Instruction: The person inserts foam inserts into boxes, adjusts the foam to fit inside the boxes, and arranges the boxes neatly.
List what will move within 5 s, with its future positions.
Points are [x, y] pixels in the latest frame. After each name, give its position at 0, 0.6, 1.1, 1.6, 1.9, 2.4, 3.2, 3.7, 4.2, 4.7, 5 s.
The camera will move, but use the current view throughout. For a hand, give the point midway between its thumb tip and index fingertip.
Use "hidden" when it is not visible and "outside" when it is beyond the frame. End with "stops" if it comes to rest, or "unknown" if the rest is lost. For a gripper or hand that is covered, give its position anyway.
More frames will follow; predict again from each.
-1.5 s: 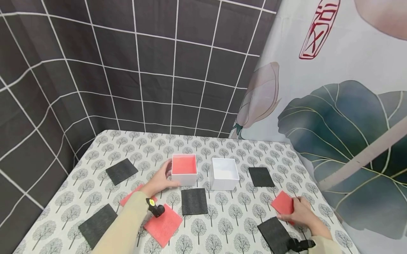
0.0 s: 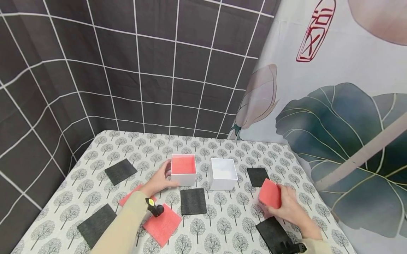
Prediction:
red foam square: [271, 194] [258, 194] [245, 195] [230, 190] [220, 187] [207, 178] [194, 165] [188, 160] [183, 159] [182, 162] [182, 163]
right hand: [276, 197] [263, 197] [250, 196] [235, 192] [225, 188] [211, 178] [197, 165] [191, 160] [186, 160] stops

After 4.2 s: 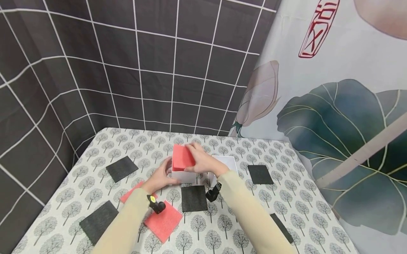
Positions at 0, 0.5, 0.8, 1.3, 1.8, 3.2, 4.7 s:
right hand: [187, 157] [188, 161] [187, 160] [171, 159] [174, 160] [188, 160] [197, 158]

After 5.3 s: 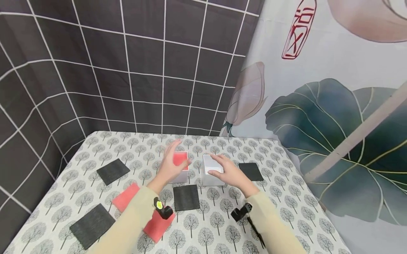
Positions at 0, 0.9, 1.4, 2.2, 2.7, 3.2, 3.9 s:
black foam square: [257, 234] [257, 234] [269, 222] [269, 221] [266, 218] [263, 209] [248, 181]
left hand: [189, 150] [213, 165] [210, 167] [211, 169] stops
right hand: [212, 163] [262, 203] [269, 225] [268, 228] [268, 226] [264, 216] [248, 187]

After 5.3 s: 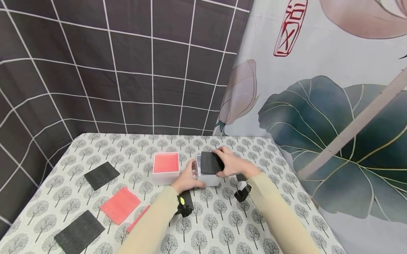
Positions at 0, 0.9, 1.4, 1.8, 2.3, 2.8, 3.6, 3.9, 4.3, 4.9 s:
right hand: [217, 163] [213, 164] [213, 164] [219, 162] [216, 166] [214, 165] [225, 156] [232, 155] [241, 158] [247, 167]

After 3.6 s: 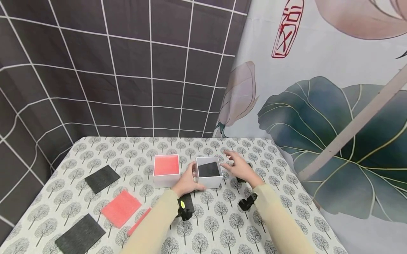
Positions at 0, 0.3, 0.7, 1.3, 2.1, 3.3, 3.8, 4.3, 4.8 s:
black foam square: [242, 178] [242, 178] [242, 178] [241, 170] [241, 169] [237, 174] [233, 173] [229, 165] [217, 160]
right hand: [225, 158] [232, 156] [241, 160] [247, 168] [248, 173] [245, 176] [241, 175] [237, 167] [226, 162]

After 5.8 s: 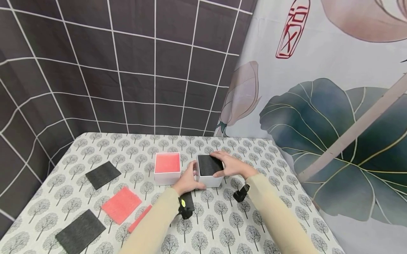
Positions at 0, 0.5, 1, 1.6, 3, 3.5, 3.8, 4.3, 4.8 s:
left hand: [204, 174] [205, 174] [204, 174] [205, 174] [205, 173] [195, 194] [186, 202] stops
right hand: [214, 165] [214, 165] [214, 166] [212, 168] [221, 158] [222, 167] [220, 168] [215, 173] [215, 176]

